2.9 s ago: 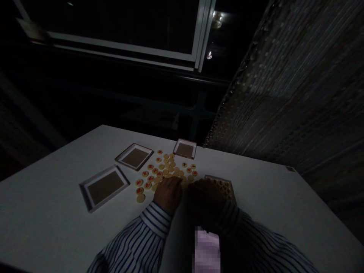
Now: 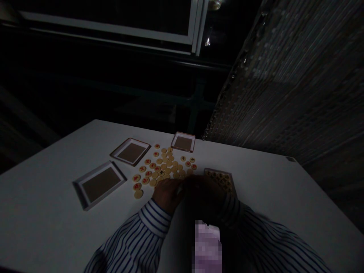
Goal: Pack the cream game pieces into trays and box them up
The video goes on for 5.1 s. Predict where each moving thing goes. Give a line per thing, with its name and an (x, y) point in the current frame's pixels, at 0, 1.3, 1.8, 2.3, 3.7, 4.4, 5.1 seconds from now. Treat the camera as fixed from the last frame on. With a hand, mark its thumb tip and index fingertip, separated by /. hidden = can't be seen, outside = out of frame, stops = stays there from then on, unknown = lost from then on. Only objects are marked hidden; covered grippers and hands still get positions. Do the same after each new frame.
round cream game piece with red character: hidden hidden hidden (157, 197) (160, 197) (162, 198) (169, 197)
left hand: (183, 190)/(183, 182) (165, 179)/(164, 172) (159, 188)/(157, 180) (158, 202)/(154, 193) (156, 196)/(158, 195) (159, 197)/(162, 197) (169, 202)/(167, 195)

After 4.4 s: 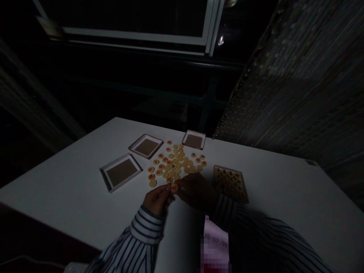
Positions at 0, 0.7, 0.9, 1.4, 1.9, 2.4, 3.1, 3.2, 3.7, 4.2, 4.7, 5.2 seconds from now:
round cream game piece with red character: (175, 188) (181, 187) (183, 187) (191, 183) (207, 181) (218, 172) hidden hidden hidden hidden hidden hidden
left hand: (171, 186)/(174, 188) (181, 191)/(178, 186) (183, 190)/(181, 185) (191, 185)/(188, 180) (207, 182)/(203, 179) (220, 173)/(216, 169) (221, 178)/(220, 174) (221, 179)/(221, 175) (222, 182)/(221, 175) (222, 181)/(221, 176) (224, 181)/(221, 176) (220, 179)/(218, 177)
right hand: (176, 191)/(176, 187) (184, 191)/(184, 187) (187, 192)/(187, 184) (206, 185)/(203, 176) (221, 178)/(216, 172) (235, 172)/(227, 168) unknown

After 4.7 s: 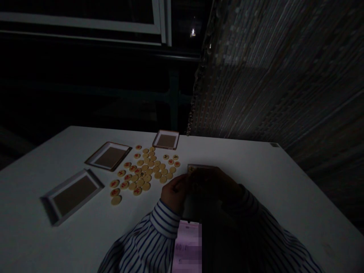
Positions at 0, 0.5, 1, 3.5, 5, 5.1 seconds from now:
left hand: (192, 182)/(190, 176) (188, 180)/(188, 177) (185, 178)/(188, 174) (185, 181)/(186, 179) (182, 181)/(182, 178) (182, 181)/(182, 178)

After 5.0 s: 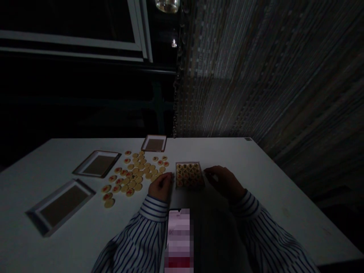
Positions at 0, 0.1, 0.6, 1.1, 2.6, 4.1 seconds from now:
left hand: (170, 176)/(171, 174) (170, 176)/(171, 174) (165, 175)/(166, 173) (136, 183)/(138, 180) (103, 206)/(100, 198) (103, 191)/(106, 183)
right hand: (209, 175)/(204, 172) (210, 175)/(205, 171) (212, 173)/(208, 170) (204, 176)/(200, 173) (145, 184)/(143, 183) (126, 175)/(131, 171)

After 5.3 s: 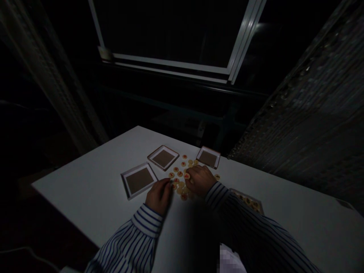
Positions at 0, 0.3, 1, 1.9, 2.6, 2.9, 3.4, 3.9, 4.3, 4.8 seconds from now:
round cream game piece with red character: (187, 176) (191, 183) (214, 193) hidden hidden hidden hidden hidden hidden hidden
left hand: (170, 186)/(171, 180) (182, 186)/(184, 183) (214, 193)/(213, 190) (247, 206)/(244, 205) (253, 218)/(247, 210) (252, 217)/(247, 211) (252, 217)/(249, 211) (248, 214)/(245, 210) (253, 219)/(247, 210) (252, 217)/(248, 210)
right hand: (188, 179)/(187, 174) (191, 186)/(190, 180) (216, 198)/(213, 191) (249, 210)/(242, 206) (251, 220)/(248, 217) (254, 220)/(248, 215) stops

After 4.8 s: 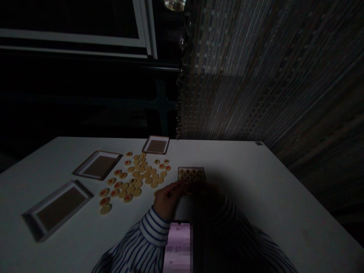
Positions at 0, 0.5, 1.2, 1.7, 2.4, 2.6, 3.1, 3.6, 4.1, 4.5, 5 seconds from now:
left hand: (185, 187)/(186, 181) (187, 190)/(185, 184) (183, 186)/(186, 183) (177, 184)/(178, 180) (175, 185)/(176, 182) stops

